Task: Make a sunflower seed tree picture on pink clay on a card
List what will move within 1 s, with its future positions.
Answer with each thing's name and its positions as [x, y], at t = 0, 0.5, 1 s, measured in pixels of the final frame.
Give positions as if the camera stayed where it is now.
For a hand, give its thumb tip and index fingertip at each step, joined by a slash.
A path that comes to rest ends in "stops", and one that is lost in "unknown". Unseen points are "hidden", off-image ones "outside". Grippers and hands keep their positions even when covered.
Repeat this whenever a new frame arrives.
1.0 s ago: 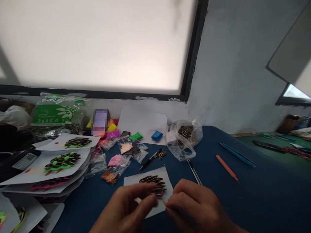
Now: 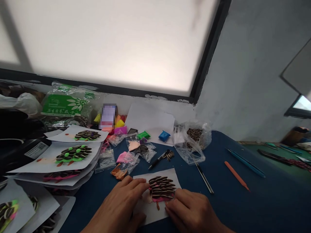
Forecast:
left hand: [135, 215]/[154, 188] [134, 213]/[150, 198] [132, 213]/[151, 192]

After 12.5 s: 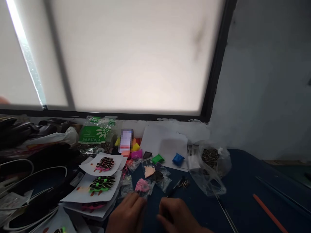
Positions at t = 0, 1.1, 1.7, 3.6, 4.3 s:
left hand: [143, 207]/[149, 210] [162, 202]/[170, 189] [160, 201]/[162, 188] [166, 197]/[172, 183] [173, 198]/[173, 183]
right hand: [158, 218]/[163, 219] [185, 200]/[178, 189] [176, 185]/[173, 191] [172, 167]/[172, 160] [176, 153]/[179, 149]

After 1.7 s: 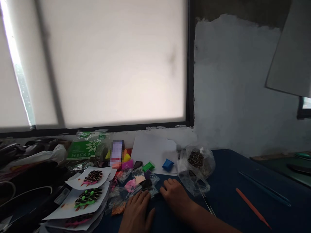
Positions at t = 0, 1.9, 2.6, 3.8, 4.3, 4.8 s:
left hand: [149, 208]/[152, 195] [156, 204]/[162, 189] [162, 203]/[163, 188] [159, 204]/[163, 189] unknown
right hand: [165, 190]/[162, 196] [162, 172]/[162, 165] [166, 159]/[168, 154] [171, 148]/[173, 144] [166, 146]/[168, 143] [169, 141]/[171, 138]

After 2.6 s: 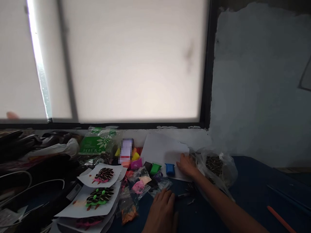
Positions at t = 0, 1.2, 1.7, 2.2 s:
right hand: [178, 162]/[180, 157] [184, 150]/[186, 147] [178, 148]/[180, 145] [182, 143]/[185, 139]

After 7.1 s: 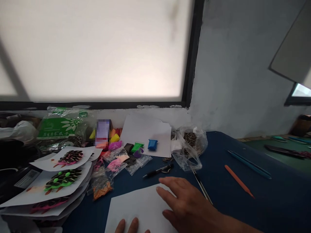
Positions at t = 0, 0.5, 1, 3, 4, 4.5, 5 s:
blank white paper sheet: [141, 212] [145, 213] [156, 214] [168, 208] [171, 199] [178, 199] [153, 192]
right hand: [163, 207]/[154, 190] [161, 197]/[155, 193] [163, 193]/[160, 182] [162, 182]/[178, 195] [169, 157]/[183, 170] [169, 162]/[180, 173] [176, 143]/[171, 157]

